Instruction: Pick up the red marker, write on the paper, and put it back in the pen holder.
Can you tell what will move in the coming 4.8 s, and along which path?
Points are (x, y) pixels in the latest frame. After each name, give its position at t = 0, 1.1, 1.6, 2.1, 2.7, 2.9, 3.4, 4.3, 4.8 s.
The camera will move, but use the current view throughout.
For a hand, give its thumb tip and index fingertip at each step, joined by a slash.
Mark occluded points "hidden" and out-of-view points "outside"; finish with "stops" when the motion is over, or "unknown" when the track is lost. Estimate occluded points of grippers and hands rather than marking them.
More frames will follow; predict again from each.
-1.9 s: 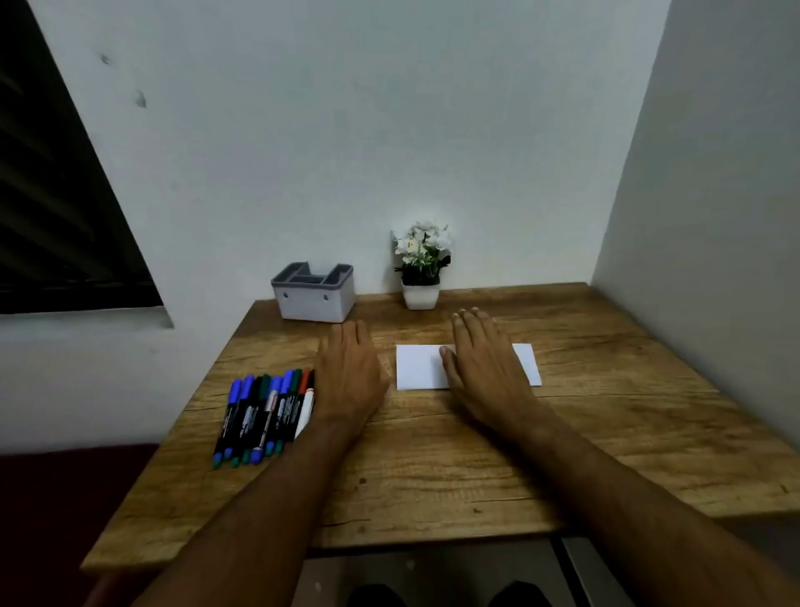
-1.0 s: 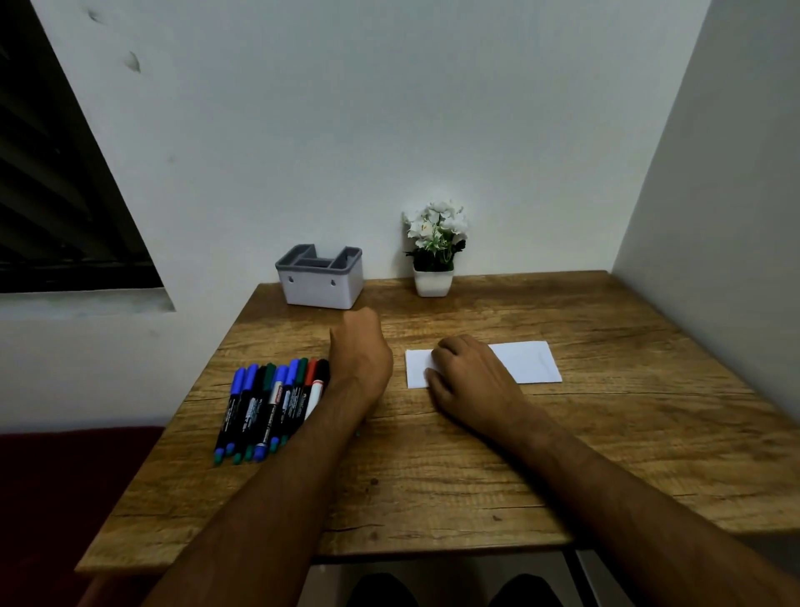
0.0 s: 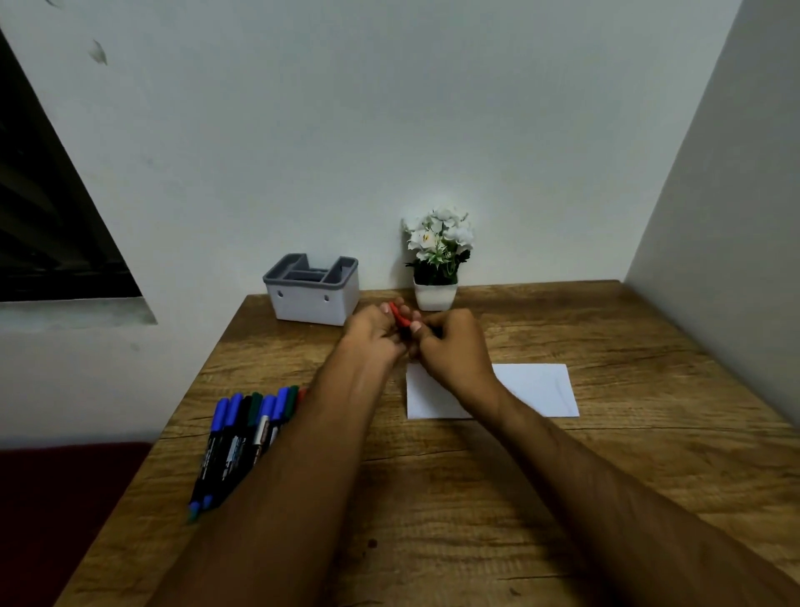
red marker with black barrel: (416, 333) (489, 354) (507, 372) (550, 339) (531, 369) (518, 372) stops
folded white paper: (494, 390) (492, 378) (494, 374) (510, 377) stops
red marker cap: (399, 314) hidden hidden (383, 362) stops
left hand: (395, 313)/(406, 307) (434, 372)/(441, 357) (446, 384)/(464, 348) (460, 387)/(484, 360) (463, 394)/(485, 361) stops
right hand: (415, 323)/(406, 336) (461, 338)/(468, 336) (471, 381)/(491, 356) (522, 342)/(511, 333) (500, 384)/(489, 375) (489, 392)/(479, 385) (485, 394)/(477, 389) (489, 387)/(476, 384) (492, 388)/(479, 384)

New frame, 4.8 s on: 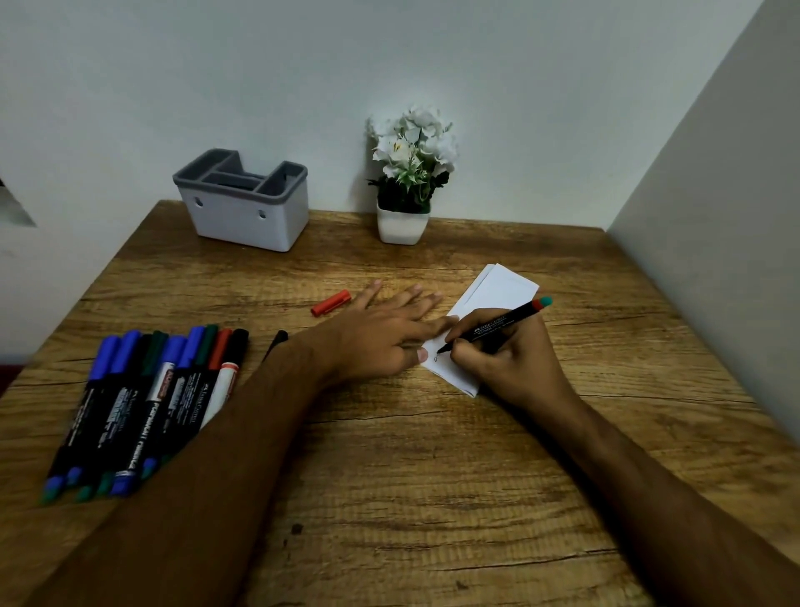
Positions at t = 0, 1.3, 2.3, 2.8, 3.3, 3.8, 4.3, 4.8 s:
red marker with black barrel: (496, 325) (500, 321) (495, 327) (492, 327) (496, 325) (512, 313) (502, 315) (473, 293)
red marker cap: (331, 303) (331, 303) (331, 303) (365, 303) (402, 304) (420, 301) (443, 305) (416, 278)
left hand: (425, 349)/(454, 310) (425, 349)/(455, 308) (425, 348)/(450, 305) (348, 290)/(345, 284) (409, 274)/(407, 270) (414, 291)/(413, 293) (433, 299)/(433, 296) (405, 266)/(406, 259)
right hand: (459, 344)/(445, 339) (460, 336)/(448, 332) (456, 343)/(442, 342) (456, 345)/(444, 348) (460, 339)/(446, 343) (462, 315)/(464, 306) (481, 282)/(484, 319) (440, 264)/(441, 292)

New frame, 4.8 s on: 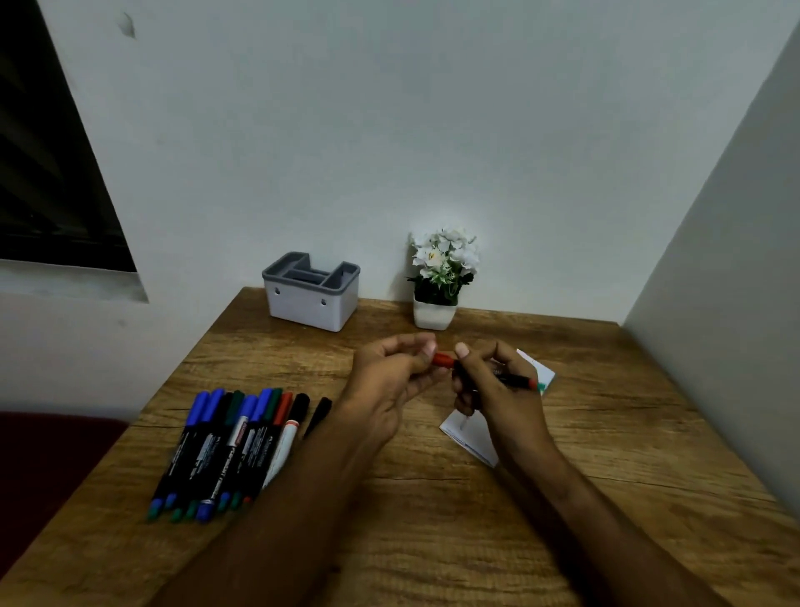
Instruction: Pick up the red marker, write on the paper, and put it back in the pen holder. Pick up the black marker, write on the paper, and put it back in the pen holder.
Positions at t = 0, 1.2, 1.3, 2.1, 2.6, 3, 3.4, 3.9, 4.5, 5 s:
red marker with black barrel: (490, 374) (276, 240) (278, 251) (291, 255) stops
black marker: (315, 421) (315, 421) (315, 421) (315, 421) (296, 457) (327, 436) (470, 372) (509, 395) (525, 357) (532, 389)
red marker cap: (442, 359) (273, 215) (275, 230) (287, 237) stops
slim black marker cap: (320, 412) (320, 412) (320, 412) (320, 412) (316, 420) (350, 399) (445, 330) (418, 354) (410, 366) (404, 376)
left hand: (435, 349)/(435, 344) (284, 220)/(271, 218) (286, 234)/(274, 233) (287, 257)/(277, 247) (343, 408)/(329, 383) (371, 383)/(373, 379) (444, 311)/(449, 317) (441, 337)/(431, 338) (452, 415)/(477, 383) (457, 429)/(479, 384)
right hand: (462, 349)/(463, 372) (338, 313)/(352, 292) (335, 310)/(356, 291) (356, 319)/(360, 318) (371, 352)/(375, 346) (392, 356)/(392, 356) (453, 342)/(445, 366) (489, 370)/(482, 359) (503, 370)/(500, 381) (493, 399)/(486, 394)

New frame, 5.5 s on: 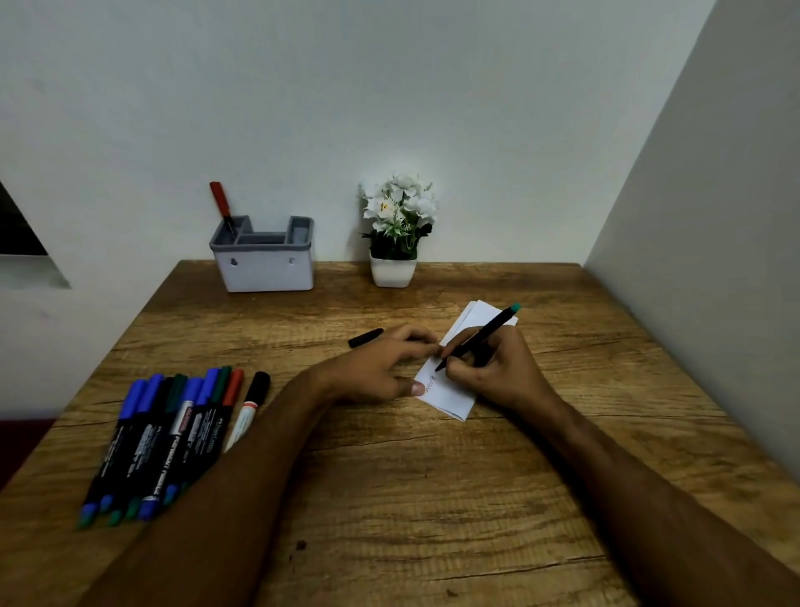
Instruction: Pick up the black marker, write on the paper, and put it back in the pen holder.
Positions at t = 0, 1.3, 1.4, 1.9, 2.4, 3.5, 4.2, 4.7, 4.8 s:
black marker: (480, 337) (483, 332) (483, 331) (484, 333) (496, 326) (476, 320) (460, 324) (447, 317) (438, 313)
slim black marker cap: (365, 338) (365, 338) (365, 338) (365, 338) (365, 338) (388, 316) (406, 324) (397, 309) (390, 301)
left hand: (424, 387)/(444, 344) (424, 389)/(446, 344) (423, 388)/(446, 346) (424, 387)/(446, 344) (423, 383)/(442, 338) (380, 307)/(382, 302) (394, 325)/(400, 320) (389, 314)/(391, 305) (376, 305)/(379, 294)
right hand: (451, 363)/(441, 354) (452, 357)/(444, 355) (453, 356)/(445, 354) (452, 355)/(444, 352) (463, 344)/(451, 345) (445, 312)/(432, 309) (423, 324)/(434, 326) (406, 314)/(415, 315) (403, 309)/(407, 306)

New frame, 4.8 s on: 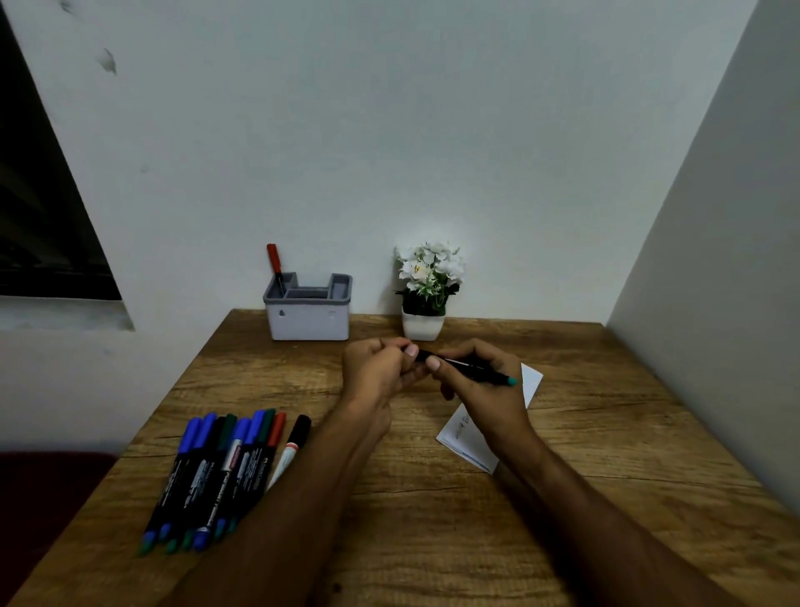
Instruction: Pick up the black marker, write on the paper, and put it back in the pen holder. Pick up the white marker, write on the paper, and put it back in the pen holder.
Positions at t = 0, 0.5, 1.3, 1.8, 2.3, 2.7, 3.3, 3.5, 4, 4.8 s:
black marker: (466, 368) (386, 335) (341, 265) (343, 281) stops
white marker: (282, 464) (282, 464) (282, 464) (282, 464) (276, 485) (329, 450) (410, 392) (423, 380) (472, 402) (532, 352)
slim black marker cap: (422, 355) (374, 296) (342, 243) (346, 271) stops
short wide black marker cap: (299, 431) (299, 431) (299, 431) (299, 431) (296, 434) (341, 404) (392, 351) (398, 345) (397, 358) (395, 380)
left hand: (410, 358)/(412, 348) (383, 312)/(368, 296) (342, 266)/(333, 258) (334, 318)/(332, 309) (320, 436)/(317, 398) (353, 399)/(355, 386) (389, 344)/(403, 350) (391, 344)/(408, 343) (417, 338)/(406, 347) (463, 421)/(471, 387)
right hand: (435, 363)/(438, 360) (392, 357)/(389, 338) (345, 272)/(344, 274) (358, 312)/(356, 298) (363, 371)/(360, 356) (362, 389)/(361, 386) (397, 365)/(394, 393) (412, 355)/(410, 385) (457, 384)/(451, 401) (508, 368)/(503, 368)

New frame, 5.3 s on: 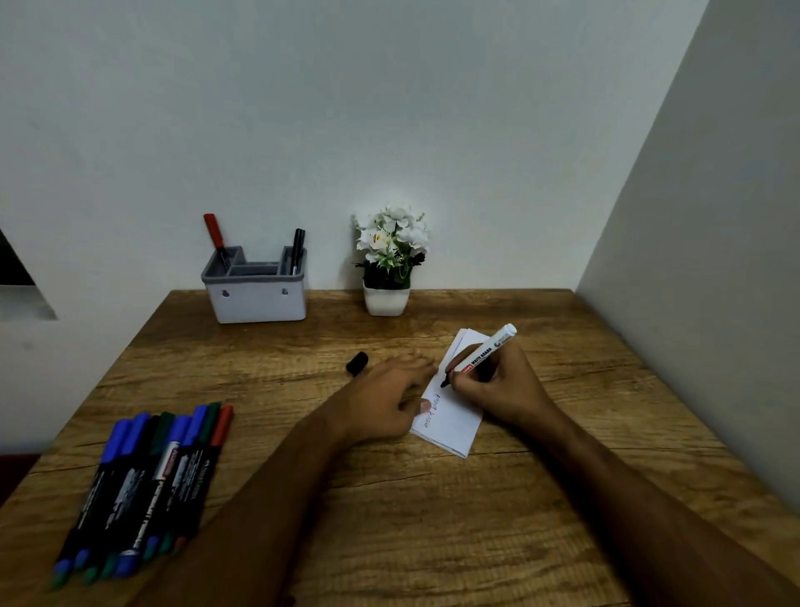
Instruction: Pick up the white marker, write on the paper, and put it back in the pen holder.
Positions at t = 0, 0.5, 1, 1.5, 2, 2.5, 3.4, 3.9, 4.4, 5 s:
white marker: (481, 354) (479, 357) (480, 356) (480, 355) (487, 350) (488, 349) (499, 335) (481, 348) (456, 360) (452, 356)
short wide black marker cap: (356, 363) (356, 363) (356, 363) (356, 363) (356, 363) (356, 363) (359, 354) (361, 349) (392, 347) (403, 351)
left hand: (429, 401)/(438, 354) (428, 399)/(438, 355) (428, 400)/(439, 356) (428, 398)/(440, 354) (428, 401)/(438, 355) (427, 401)/(438, 357) (388, 344)/(395, 333) (373, 354)/(365, 346) (387, 352)/(392, 344) (399, 356)/(396, 347)
right hand: (453, 376)/(448, 370) (451, 380)/(444, 371) (452, 381)/(446, 371) (453, 378)/(448, 370) (459, 370)/(455, 367) (458, 372)/(455, 371) (463, 345)/(460, 345) (446, 356)/(447, 351) (430, 350)/(421, 347) (425, 343)/(439, 365)

